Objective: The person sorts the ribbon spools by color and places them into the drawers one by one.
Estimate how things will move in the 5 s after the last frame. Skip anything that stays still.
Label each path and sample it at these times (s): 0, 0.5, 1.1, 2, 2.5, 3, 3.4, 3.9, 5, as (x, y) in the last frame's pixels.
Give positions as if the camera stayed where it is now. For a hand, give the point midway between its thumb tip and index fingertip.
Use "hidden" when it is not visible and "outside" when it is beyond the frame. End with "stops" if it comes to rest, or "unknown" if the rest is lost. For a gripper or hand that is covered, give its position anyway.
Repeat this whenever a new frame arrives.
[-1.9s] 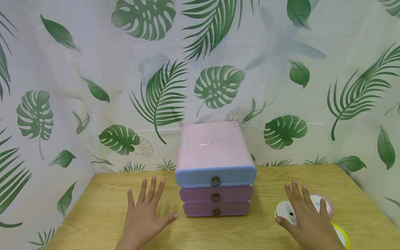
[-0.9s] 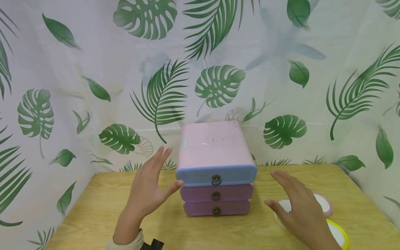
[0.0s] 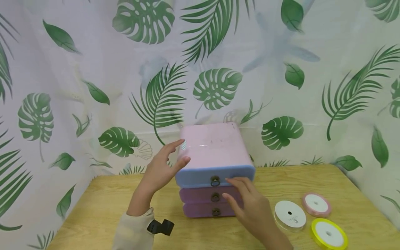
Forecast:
blue plastic drawer: (215, 177) (215, 177) (215, 177) (215, 178) (215, 178) (216, 180) (217, 188) (220, 199) (220, 206)
right hand: (228, 182) (224, 181) (221, 180) (220, 181) (218, 181) (220, 183) (221, 194) (227, 211) (247, 232)

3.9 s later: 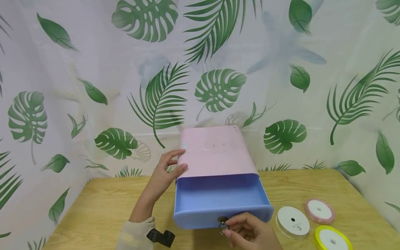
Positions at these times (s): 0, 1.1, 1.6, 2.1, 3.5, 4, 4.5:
blue plastic drawer: (222, 205) (221, 213) stops
right hand: (230, 218) (251, 241) (294, 230) (322, 210) unknown

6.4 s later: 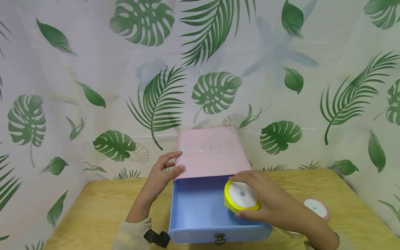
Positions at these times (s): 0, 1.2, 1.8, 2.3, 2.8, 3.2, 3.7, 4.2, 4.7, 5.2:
blue plastic drawer: (217, 212) (217, 212) (217, 212) (217, 212) (217, 212) (217, 213) (217, 213) (217, 213) (216, 208) (217, 197)
yellow ribbon spool: (242, 196) (237, 215) stops
right hand: (235, 191) (236, 193) (249, 211) (245, 242) outside (231, 246) (224, 243) (221, 237) (222, 221) (220, 203)

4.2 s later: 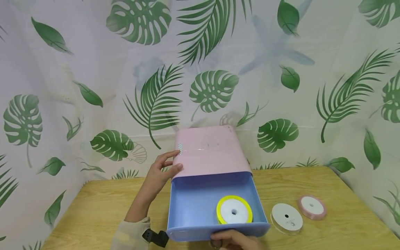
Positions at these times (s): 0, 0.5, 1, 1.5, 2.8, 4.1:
blue plastic drawer: (214, 211) (214, 206) (214, 194) (214, 188) (212, 180) (212, 181)
right hand: (218, 234) (219, 218) (217, 201) (215, 191) (217, 183) (225, 198)

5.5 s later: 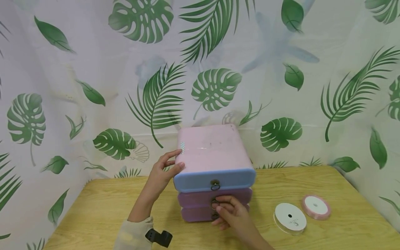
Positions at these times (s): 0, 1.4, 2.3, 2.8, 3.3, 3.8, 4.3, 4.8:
purple plastic drawer: (212, 199) (217, 208) (220, 221) stops
right hand: (222, 196) (223, 212) (231, 236) unknown

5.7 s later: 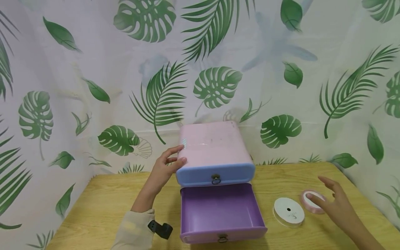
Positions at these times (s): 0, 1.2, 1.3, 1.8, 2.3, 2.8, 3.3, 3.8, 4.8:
pink ribbon spool: (314, 201) (312, 200) (312, 200) (313, 199) (314, 195) (300, 186) (275, 188) (251, 199) (238, 217)
right hand: (311, 180) (306, 190) (306, 190) (306, 190) (305, 187) (293, 179) (271, 181) (249, 193) (242, 202)

